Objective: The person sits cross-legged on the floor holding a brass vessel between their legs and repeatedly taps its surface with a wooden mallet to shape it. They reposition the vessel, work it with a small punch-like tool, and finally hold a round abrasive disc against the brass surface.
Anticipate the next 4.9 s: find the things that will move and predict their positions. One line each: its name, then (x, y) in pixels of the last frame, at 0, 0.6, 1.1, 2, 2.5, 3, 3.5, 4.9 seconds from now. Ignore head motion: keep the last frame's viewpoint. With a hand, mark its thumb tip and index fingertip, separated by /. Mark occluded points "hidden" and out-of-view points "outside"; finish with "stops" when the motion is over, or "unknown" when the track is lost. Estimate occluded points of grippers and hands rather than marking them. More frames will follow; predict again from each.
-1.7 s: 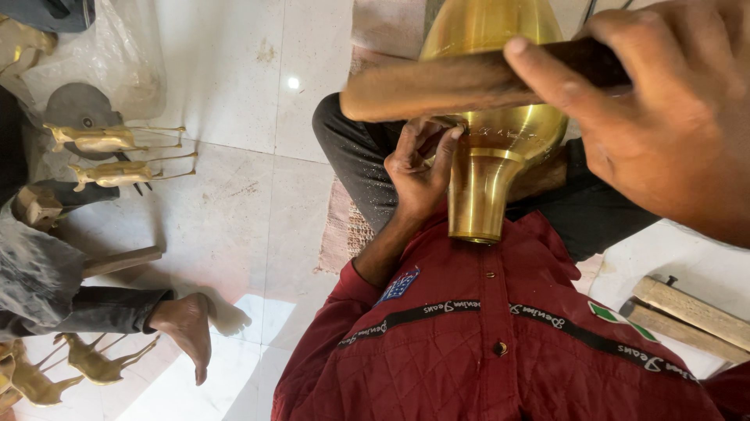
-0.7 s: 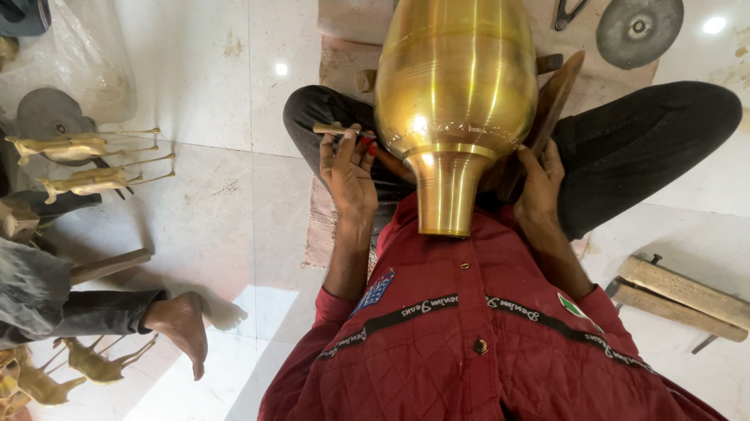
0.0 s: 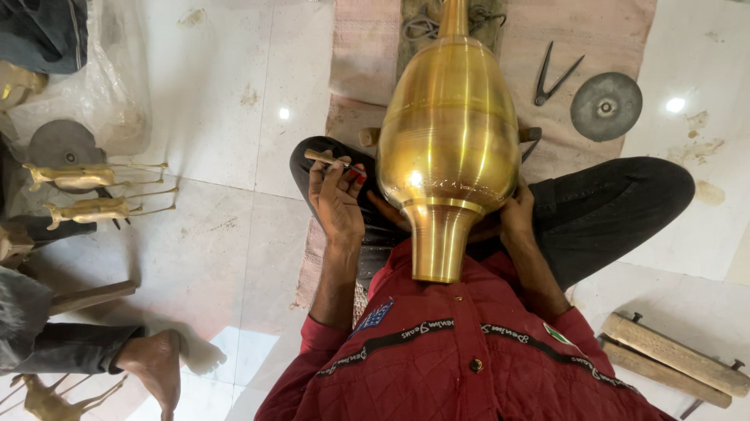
brass vase: (449, 138) (450, 136) (448, 146) (450, 121) (450, 116) (454, 111) (453, 88) (448, 72)
left hand: (336, 166)/(330, 157) (420, 223)/(413, 221) (438, 244)/(429, 218) (443, 245)/(414, 206) (395, 208)/(388, 207) outside/(450, 16) outside outside
right hand: (497, 183)/(505, 161) (503, 191)/(486, 185) (443, 230)/(436, 217) (441, 235)/(441, 198) (430, 240)/(442, 204) (425, 235)/(434, 207) (427, 215)/(436, 177) (418, 205)/(429, 169)

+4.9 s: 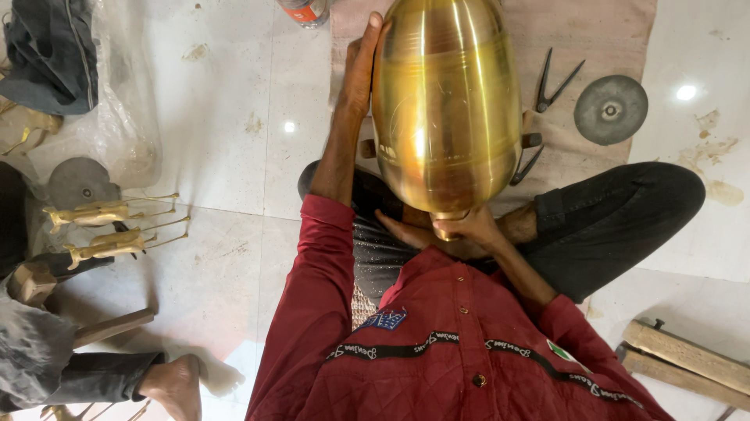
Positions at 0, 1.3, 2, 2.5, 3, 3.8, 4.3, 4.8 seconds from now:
brass vase: (446, 103) (453, 122) (457, 117) (446, 126) (449, 123) (459, 125) (463, 132) (461, 146)
left hand: (377, 5)/(407, 9) (342, 146)/(341, 145) (372, 286)/(346, 263) (366, 272)/(345, 247) (357, 279)/(338, 251) (374, 295)/(352, 265) (373, 290)/(351, 258) (371, 294)/(350, 264)
right hand: (426, 222)/(435, 184) (425, 238)/(431, 203) (434, 232)/(447, 199) (434, 226)/(477, 198) (436, 226)/(498, 206) (431, 206)/(490, 193) (424, 196)/(455, 177) (423, 208)/(470, 182)

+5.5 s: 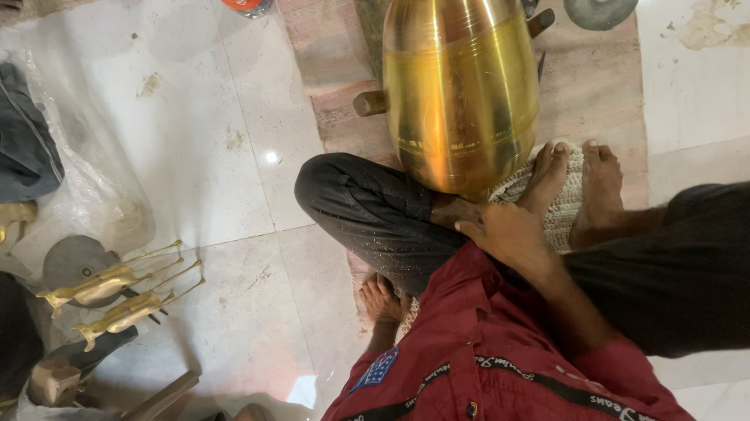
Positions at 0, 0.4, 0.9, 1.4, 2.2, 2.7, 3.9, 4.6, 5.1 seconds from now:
brass vase: (461, 82) (461, 82) (461, 82) (461, 82) (461, 82) (452, 75) (455, 72) (465, 66) (471, 72)
small punch chisel: hidden hidden hidden hidden (310, 256) hidden hidden hidden (360, 169)
left hand: (411, 286)/(380, 265) (412, 288)/(382, 262) (412, 281)/(382, 259) (405, 278)/(380, 258) (311, 240)/(306, 241) (348, 105)/(362, 106) (389, 126)/(370, 121) (384, 130)/(363, 126) (364, 165)/(359, 150)
right hand: (461, 227)/(487, 221) (695, 218)/(685, 192) (608, 139)/(596, 135) (691, 226)/(663, 207) (561, 133)/(571, 111) (518, 88)/(521, 60) (540, 90)/(558, 33) (462, 106)/(500, 42) (482, 81)/(496, 68)

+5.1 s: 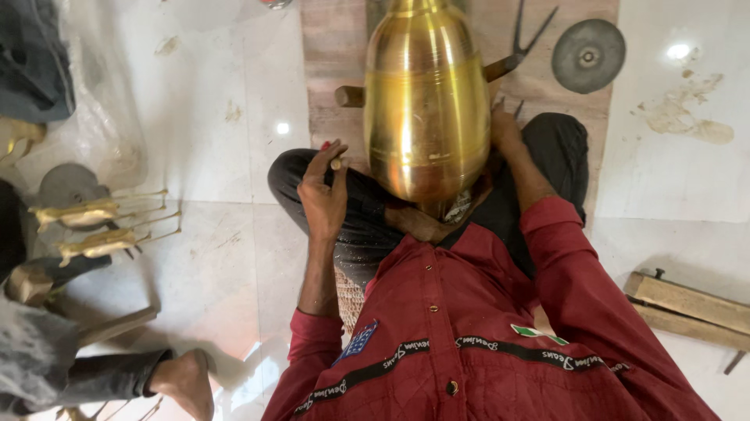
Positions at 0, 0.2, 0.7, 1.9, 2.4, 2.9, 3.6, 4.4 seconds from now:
flat wooden mallet: hidden hidden (521, 99) (503, 140) (531, 138) (549, 134) (585, 118) (542, 97)
small punch chisel: (337, 165) (330, 138) (389, 64) (482, 80) (484, 87) (485, 87) (488, 82) (491, 70)
left hand: (341, 162)/(340, 148) (343, 137)/(343, 129) (401, 90)/(402, 66) (463, 83)/(482, 73) (462, 89)/(480, 78) (466, 88)/(482, 78) (466, 82)/(487, 70) (466, 72)/(480, 71)
right hand: (477, 110)/(494, 101) (468, 105)/(489, 96) (519, 91)/(517, 83) (498, 191)/(521, 153) (512, 185)/(544, 149) (516, 172)/(559, 148) (527, 169)/(569, 137) (545, 154)/(575, 117)

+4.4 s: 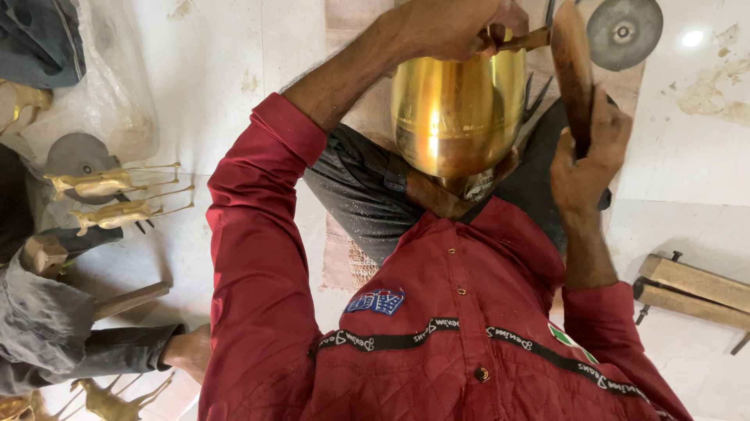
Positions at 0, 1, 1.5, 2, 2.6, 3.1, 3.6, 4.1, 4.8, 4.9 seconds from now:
flat wooden mallet: (573, 72) (627, 50) (631, 36) (630, 27) (598, 20) (632, 26) (594, 22) (621, 15) (626, 8) (597, 1)
small punch chisel: (523, 42) (517, 21) (510, 16) (508, 13) (496, 16) (493, 18) (493, 19) (489, 19) (474, 24) (471, 26)
left hand: (495, 44)/(510, 43) (493, 34)/(506, 21) (487, 30)/(491, 18) (485, 28)/(492, 18) (478, 34)/(480, 20) (479, 36)/(481, 24) (482, 30)/(483, 18) (480, 28)/(479, 20) (475, 30)/(475, 21) (474, 33)/(470, 24)
right hand: (571, 133)/(608, 93) (597, 99)/(639, 51) (609, 75)/(636, 18) (606, 67)/(624, 11) (611, 47)/outside (627, 44)/outside (603, 44)/outside (604, 31)/outside (603, 10)/(603, 10) (606, 10)/(607, 12)

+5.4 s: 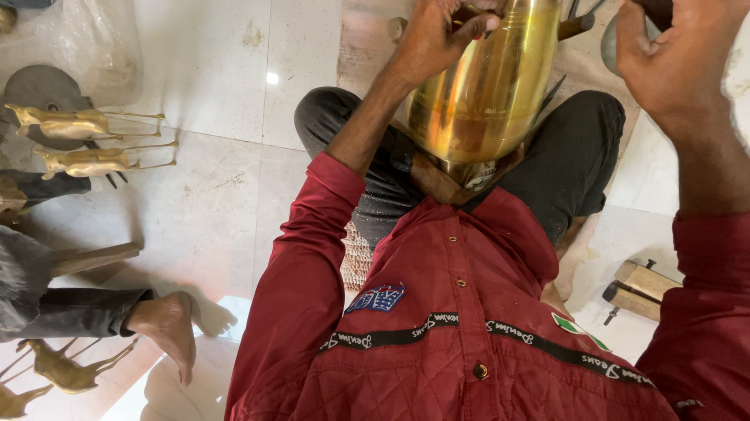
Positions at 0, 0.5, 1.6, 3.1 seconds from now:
left hand: (494, 20)/(495, 6) (498, 23)/(499, 13) (503, 16)/(493, 14) (482, 20)/outside
right hand: (640, 17)/(637, 16) (612, 14)/(619, 24) (627, 16)/(632, 19) outside

